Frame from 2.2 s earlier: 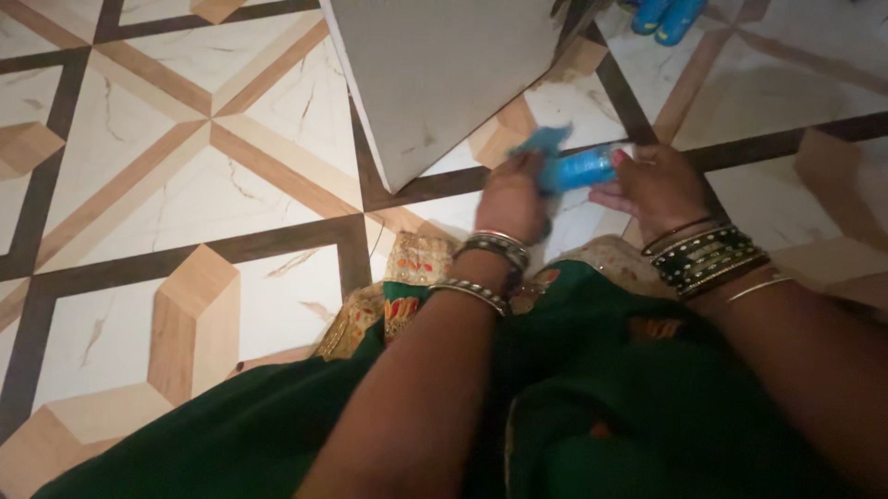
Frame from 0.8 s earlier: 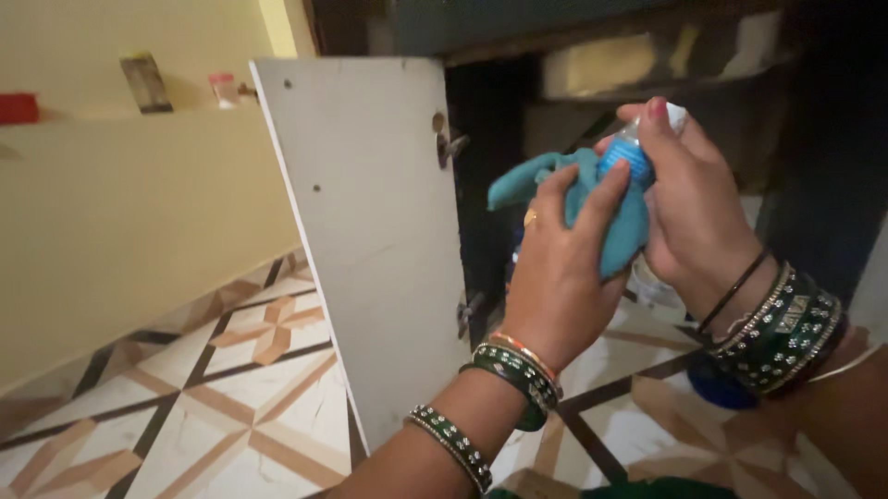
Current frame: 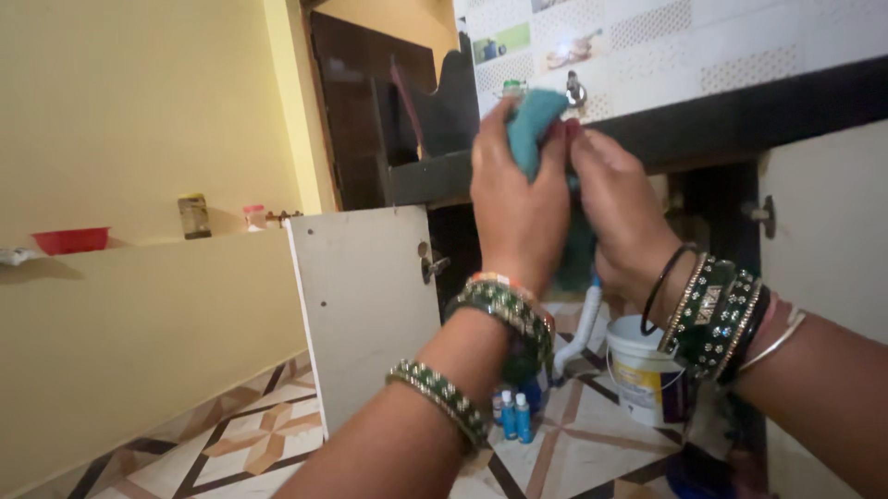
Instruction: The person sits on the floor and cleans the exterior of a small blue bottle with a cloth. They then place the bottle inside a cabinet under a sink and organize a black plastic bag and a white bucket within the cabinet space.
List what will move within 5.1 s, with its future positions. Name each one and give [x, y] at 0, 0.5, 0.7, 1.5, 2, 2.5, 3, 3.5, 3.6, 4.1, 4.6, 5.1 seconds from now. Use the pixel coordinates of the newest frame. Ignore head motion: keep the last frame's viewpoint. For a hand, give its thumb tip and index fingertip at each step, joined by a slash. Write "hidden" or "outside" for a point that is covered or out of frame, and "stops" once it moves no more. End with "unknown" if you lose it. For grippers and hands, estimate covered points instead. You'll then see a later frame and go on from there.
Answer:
small blue bottle with white cap: [561, 194] [596, 87] [605, 13] [639, 131] [653, 180] [631, 228] [567, 278] [521, 394] [520, 421] outside outside outside
teal cleaning cloth: [544, 152] [590, 148] [591, 95] [612, 129] [625, 217] [609, 271] [543, 296] [460, 387] [454, 408] [465, 487] outside outside
left hand: [560, 126]/[513, 98] [610, 146]/[562, 96] [604, 93]/[571, 33] [624, 115]/[577, 83] [633, 183]/[607, 179] [642, 261]/[594, 217] [544, 329]/[546, 271] [459, 401]/[459, 374] [459, 417]/[451, 393] [466, 494]/[461, 472] outside outside
right hand: [579, 128]/[549, 128] [652, 12]/[602, 53] outside/[582, 5] [611, 89]/[569, 113] [674, 126]/[646, 144] [644, 179]/[619, 197] [571, 263]/[562, 267] [535, 369]/[532, 368] [533, 394]/[534, 397] outside outside outside

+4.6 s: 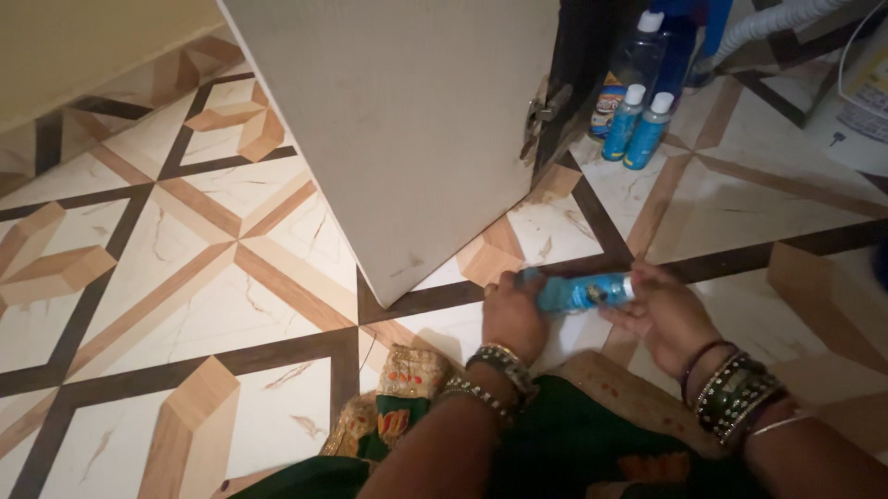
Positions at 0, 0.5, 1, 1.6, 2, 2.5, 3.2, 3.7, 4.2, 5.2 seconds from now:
small blue bottle with white cap: [590, 292] [590, 292] [593, 291] [591, 295] [620, 289] [610, 290] [595, 293] [595, 290] [600, 286] [558, 293]
teal cleaning cloth: [541, 288] [523, 279] [548, 274] [542, 275] [586, 290] [607, 288] [542, 284] [553, 289] [572, 284] [617, 281]
left hand: [567, 312]/[558, 269] [559, 312]/[552, 270] [559, 312]/[554, 266] [561, 318]/[548, 279] [596, 334]/[603, 278] [596, 328]/[613, 275] [545, 322]/[540, 285] [554, 323]/[555, 286] [561, 322]/[566, 277] [612, 321]/[640, 273]
right hand: [634, 275]/[620, 267] [633, 283]/[619, 272] [634, 282]/[624, 291] [630, 284]/[624, 281] [627, 286]/[623, 282] [637, 279]/[637, 277] [634, 285]/[642, 273] [634, 284]/[637, 274] [633, 277]/[631, 270] [641, 276]/[631, 264]

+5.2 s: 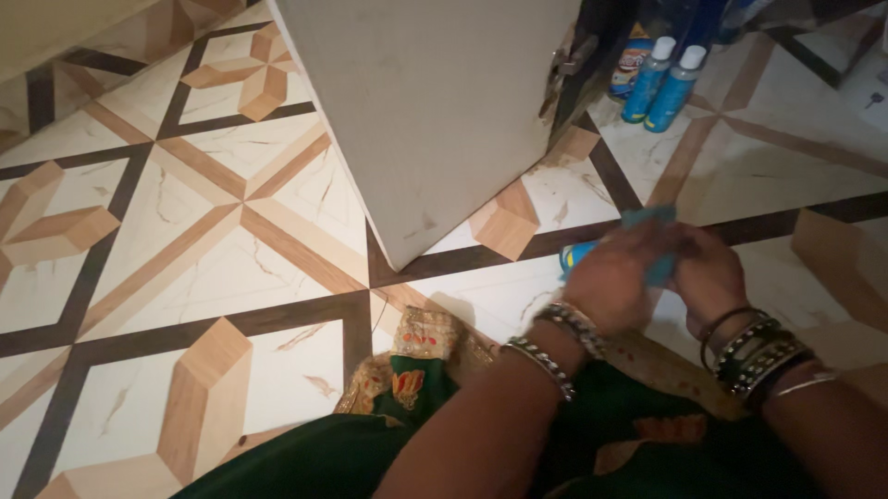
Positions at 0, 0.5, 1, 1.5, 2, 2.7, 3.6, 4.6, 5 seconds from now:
small blue bottle with white cap: [583, 255] [579, 253] [572, 251] [634, 247] [615, 246] [570, 253] [614, 249] [614, 243] [557, 251]
teal cleaning cloth: [649, 241] [658, 239] [633, 240] [603, 232] [571, 230] [649, 241] [565, 236] [578, 242] [650, 235]
left hand: [641, 283]/[675, 232] [646, 275]/[667, 231] [636, 278]/[644, 235] [627, 263]/[629, 222] [592, 265]/[585, 230] [651, 283]/[657, 240] [581, 276]/[571, 238] [590, 273]/[586, 227] [656, 272]/[644, 235]
right hand: [672, 238]/[661, 227] [661, 255]/[660, 232] [664, 245]/[651, 243] [659, 247]/[652, 231] [659, 238]/[654, 245] [654, 247]/[653, 236] [663, 249]/[660, 226] [651, 246]/[655, 225] [651, 253]/[652, 229]

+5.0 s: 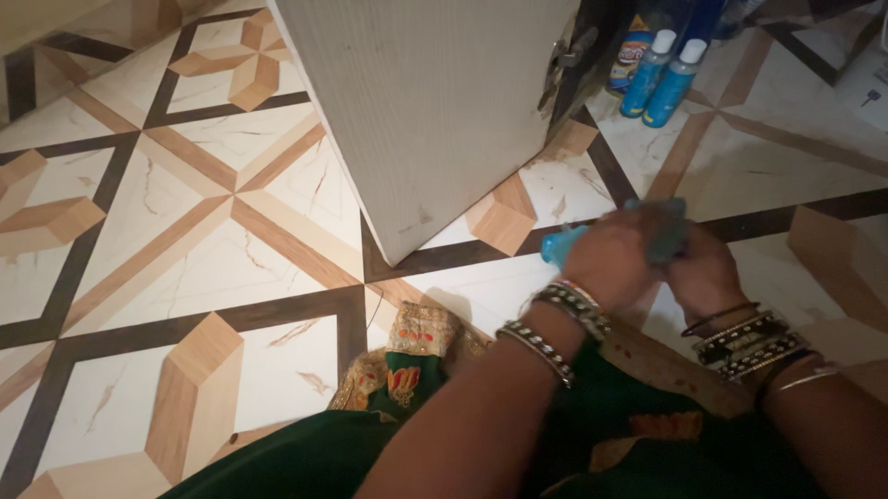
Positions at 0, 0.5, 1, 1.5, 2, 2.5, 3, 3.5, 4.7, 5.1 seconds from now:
small blue bottle with white cap: [558, 247] [600, 245] [641, 243] [626, 242] [617, 244] [611, 242] [614, 244] [622, 242] [609, 246] hidden
teal cleaning cloth: [655, 231] [618, 238] [579, 239] [568, 233] [569, 229] [561, 224] [567, 229] [586, 239] [556, 235] [628, 235]
left hand: [660, 269]/[648, 231] [638, 265]/[659, 228] [635, 252]/[644, 213] [609, 259]/[616, 221] [591, 257]/[594, 223] [570, 262]/[565, 228] [570, 265]/[566, 231] [593, 266]/[593, 222] [568, 272]/[562, 234] [627, 259]/[644, 218]

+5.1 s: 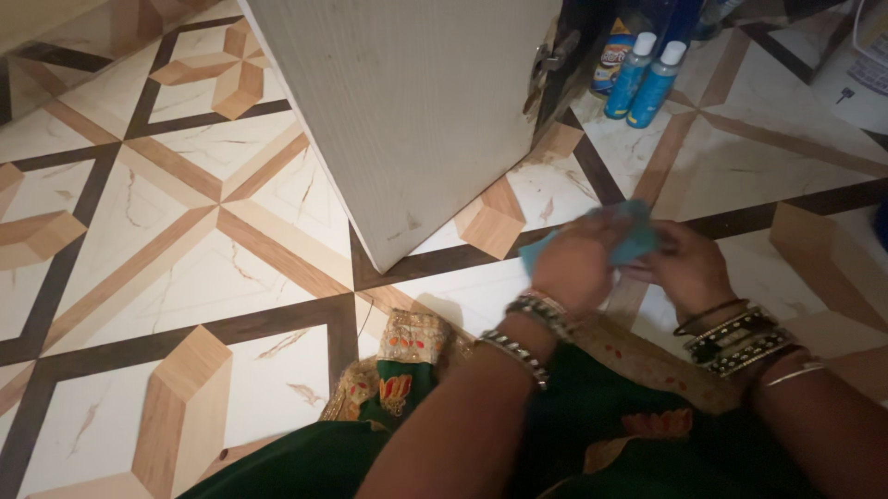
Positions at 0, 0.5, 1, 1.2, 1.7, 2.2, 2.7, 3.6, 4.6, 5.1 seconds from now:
teal cleaning cloth: [610, 236] [620, 235] [619, 236] [580, 245] [618, 235] [633, 236] [622, 236] [550, 232] [572, 241] [618, 233]
left hand: [611, 260]/[626, 218] [617, 261]/[642, 218] [639, 262]/[651, 214] [590, 270]/[592, 223] [597, 266]/[629, 217] [629, 268]/[656, 219] [640, 275]/[653, 224] [552, 269]/[549, 226] [579, 273]/[581, 225] [609, 269]/[629, 216]

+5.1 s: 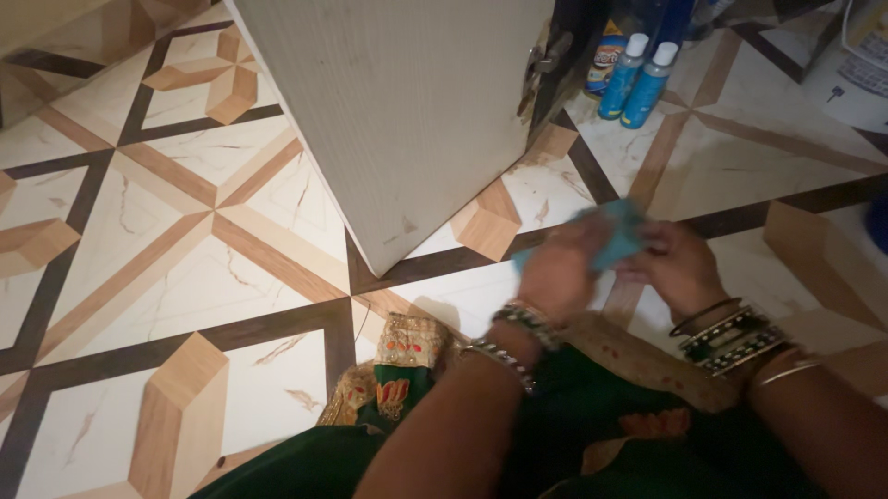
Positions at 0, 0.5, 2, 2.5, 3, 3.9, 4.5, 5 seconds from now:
small blue bottle with white cap: hidden hidden [610, 251] [613, 240] [618, 241] [611, 241] [630, 235] [610, 239]
teal cleaning cloth: [605, 234] [610, 233] [583, 256] [590, 242] [584, 230] [529, 248] [539, 254] [525, 257]
left hand: [598, 271]/[616, 218] [595, 271]/[613, 223] [569, 277]/[587, 233] [591, 269]/[588, 218] [611, 245]/[613, 218] [591, 243]/[602, 220] [610, 240]/[623, 207] [596, 245]/[606, 218]
right hand: [625, 253]/[631, 232] [628, 243]/[626, 224] [619, 257]/[614, 247] [621, 249]/[624, 227] [629, 245]/[630, 230] [624, 246]/[623, 225] [622, 251]/[624, 220] [619, 250]/[619, 228]

